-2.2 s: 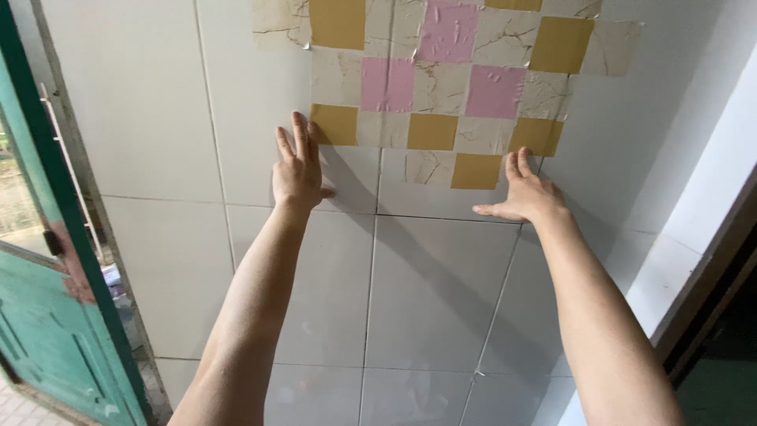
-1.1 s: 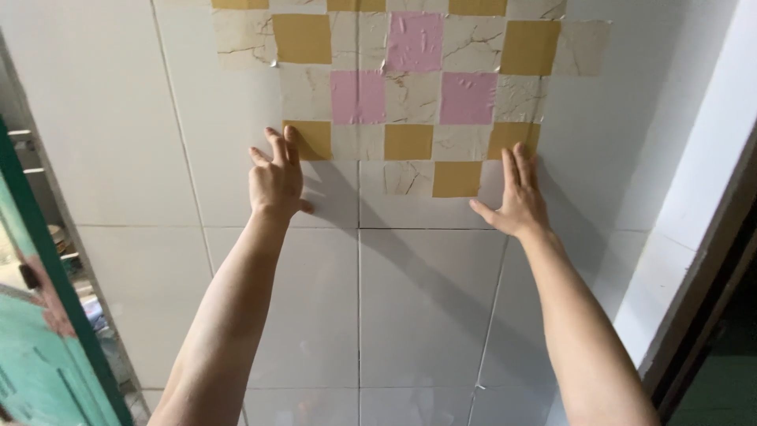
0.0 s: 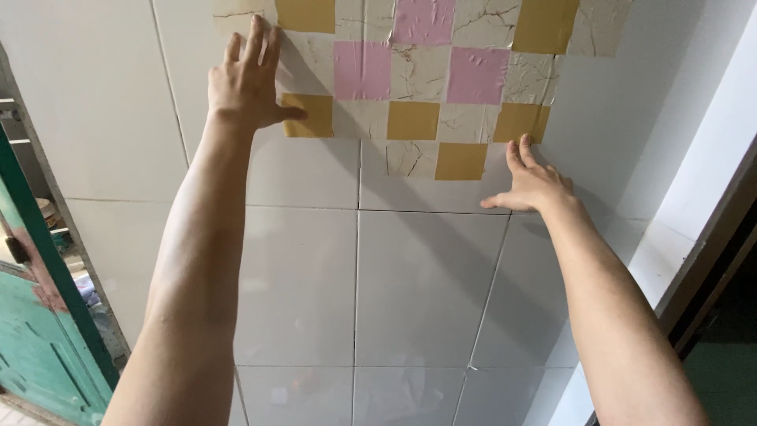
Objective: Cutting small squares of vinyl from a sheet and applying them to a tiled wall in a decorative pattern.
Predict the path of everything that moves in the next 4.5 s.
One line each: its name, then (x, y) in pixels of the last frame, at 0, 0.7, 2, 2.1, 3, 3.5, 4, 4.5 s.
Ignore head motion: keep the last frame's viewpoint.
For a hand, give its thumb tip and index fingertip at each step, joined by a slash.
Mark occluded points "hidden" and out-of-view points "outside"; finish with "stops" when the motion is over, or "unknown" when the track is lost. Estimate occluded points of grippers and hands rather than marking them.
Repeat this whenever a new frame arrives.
cream marble-pattern vinyl roll: hidden outside outside outside outside outside (453, 373) (384, 416)
left hand: (299, 115)/(270, 24) (311, 230)/(279, 169) outside outside outside outside outside (388, 422)/(376, 405)
right hand: (485, 203)/(511, 142) (477, 248)/(500, 184) outside outside outside outside outside/(433, 407) outside

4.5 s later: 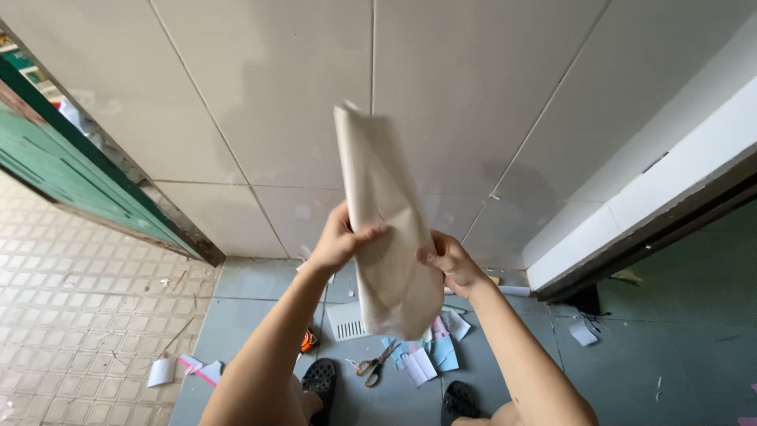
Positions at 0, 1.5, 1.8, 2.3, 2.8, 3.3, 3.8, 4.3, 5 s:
cream marble-pattern vinyl roll: (386, 225) (473, 217) (481, 212) (465, 205) (470, 212) (452, 285) (419, 278) (413, 269) (409, 273)
small curled cream vinyl piece: hidden (436, 292) (394, 307) (378, 314) stops
yellow vinyl square with white backing: (420, 366) (420, 366) (420, 366) (419, 318) (417, 261) (421, 242) (376, 231) (375, 237) (351, 283)
left hand: (389, 231)/(378, 212) (426, 294)/(426, 290) (392, 299)/(395, 285) (420, 355)/(421, 351) (421, 253)/(417, 255) (399, 240)/(391, 260) (369, 254)/(368, 234) (358, 229)/(363, 205) (385, 259)/(390, 235)
right hand: (411, 255)/(414, 241) (484, 239)/(493, 225) (485, 228)/(496, 223) (471, 224)/(481, 219) (479, 232)/(488, 224) (444, 271)/(443, 246) (421, 263)/(431, 209) (413, 254)/(401, 238) (424, 265)/(427, 254)

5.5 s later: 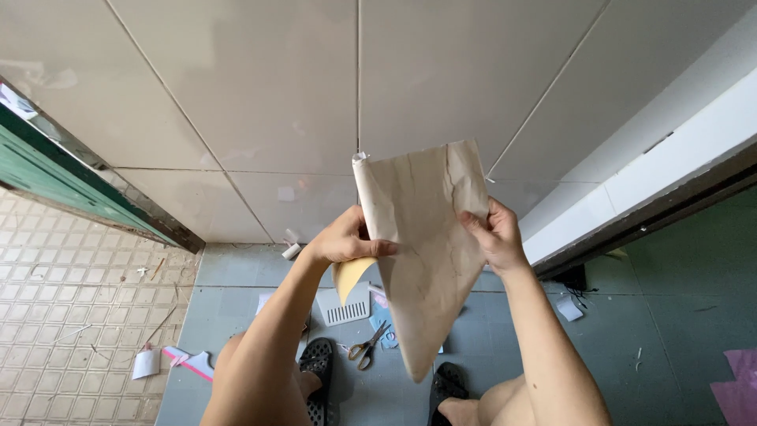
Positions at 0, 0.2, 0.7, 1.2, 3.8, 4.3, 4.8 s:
cream marble-pattern vinyl roll: (423, 237) (430, 226) (431, 208) (448, 213) (425, 223) (474, 240) (488, 295)
yellow vinyl square with white backing: (350, 276) (350, 275) (356, 256) (338, 267) hidden hidden hidden
scissors with black and yellow handles: (370, 344) (370, 344) (370, 344) (370, 344) hidden hidden (384, 279)
left hand: (395, 248)/(395, 232) (391, 250)/(393, 237) (387, 215)/(371, 209) (373, 234)/(367, 228) unknown
right hand: (464, 214)/(468, 216) (475, 204)/(479, 207) (499, 197)/(501, 203) (530, 189)/(529, 203) (426, 215)/(417, 200) (401, 233)/(389, 215) (401, 307)/(404, 290)

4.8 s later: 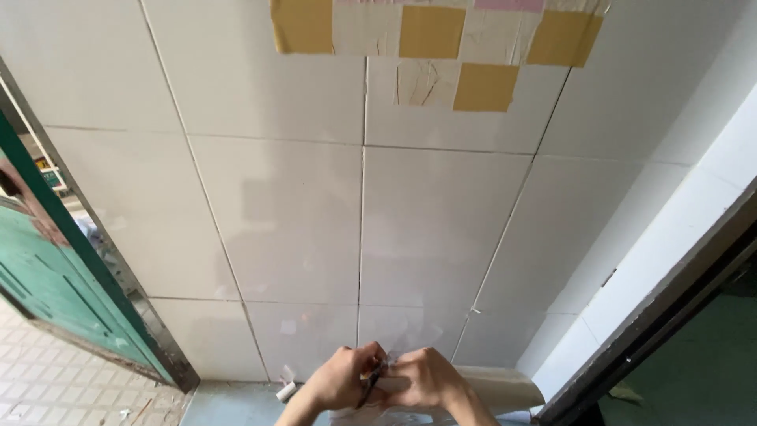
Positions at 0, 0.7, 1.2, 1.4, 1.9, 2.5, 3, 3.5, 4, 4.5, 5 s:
cream marble-pattern vinyl roll: (473, 388) (443, 287) (421, 320) (429, 342) (428, 365) (408, 410) (404, 379) (478, 327) (504, 319) (511, 318) (518, 317)
scissors with black and yellow handles: (374, 374) (335, 338) (325, 339) (319, 345) (327, 343) (351, 369) (311, 356) (369, 366) outside (373, 410) (381, 404)
left hand: (376, 394)/(380, 367) (373, 350)/(355, 338) (361, 375)/(366, 343) (338, 394)/(364, 345) (364, 355)/(352, 345) (360, 364)/(357, 365) (333, 356)/(327, 362) (373, 392)/(369, 371) outside outside outside/(384, 424)
right hand: (389, 403)/(391, 384) (471, 345)/(447, 310) (444, 356)/(434, 337) (459, 375)/(460, 341) (464, 371)/(471, 354) (444, 365)/(447, 377) (443, 402)/(452, 383) (492, 362)/(520, 326) (514, 349)/(547, 321) (523, 349)/(560, 321) (527, 350)/(564, 321)

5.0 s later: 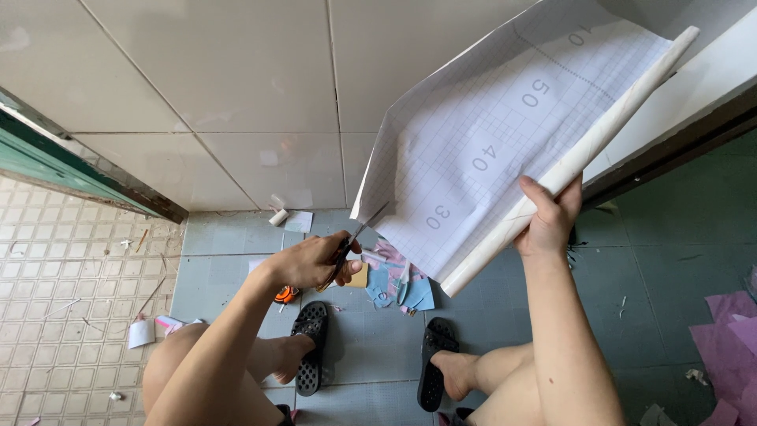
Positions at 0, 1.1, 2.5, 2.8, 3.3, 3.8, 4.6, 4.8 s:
scissors with black and yellow handles: (351, 239) (355, 232) (353, 226) (354, 220) (358, 215) stops
left hand: (364, 264)/(356, 255) (366, 264)/(358, 256) (366, 253)/(347, 259) (373, 253)/(343, 243) (370, 249)/(352, 244) (367, 241)/(349, 245) stops
right hand: (513, 178)/(563, 143) (499, 178)/(553, 143) (501, 181)/(547, 149) (500, 183)/(546, 152) (503, 182)/(548, 151) (503, 185)/(545, 155) stops

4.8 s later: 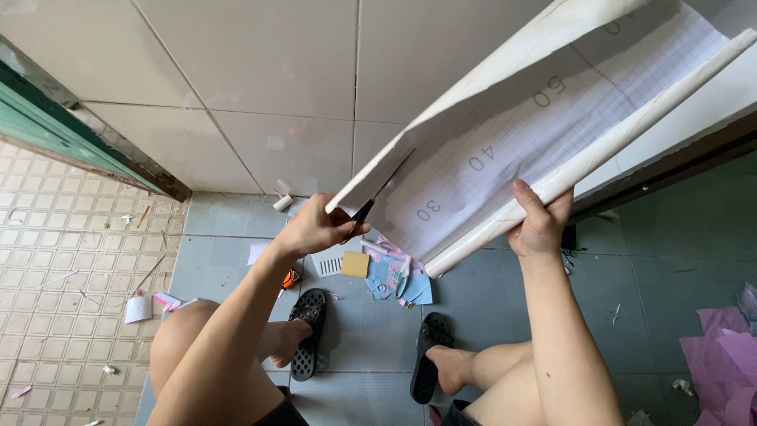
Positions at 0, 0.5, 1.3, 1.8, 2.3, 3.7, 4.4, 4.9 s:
cream marble-pattern vinyl roll: (523, 128) (516, 128) (522, 125) (528, 142) (405, 164) (399, 199) (442, 215) (421, 205)
scissors with black and yellow handles: (371, 201) (375, 195) (374, 196) (304, 195) (339, 181) (290, 164) (418, 258) (412, 243)
left hand: (373, 232)/(356, 234) (366, 226)/(361, 228) (363, 221)/(362, 219) (310, 227)/(302, 196) (361, 201)/(338, 180) (326, 169)/(308, 163) (419, 294)/(426, 289) (423, 281)/(428, 263)
right hand: (514, 182)/(557, 154) (513, 181)/(557, 152) (513, 180)/(555, 153) (516, 185)/(561, 149) (459, 210)/(462, 184) (467, 185)/(483, 189) (503, 180)/(487, 183) (521, 182)/(487, 151)

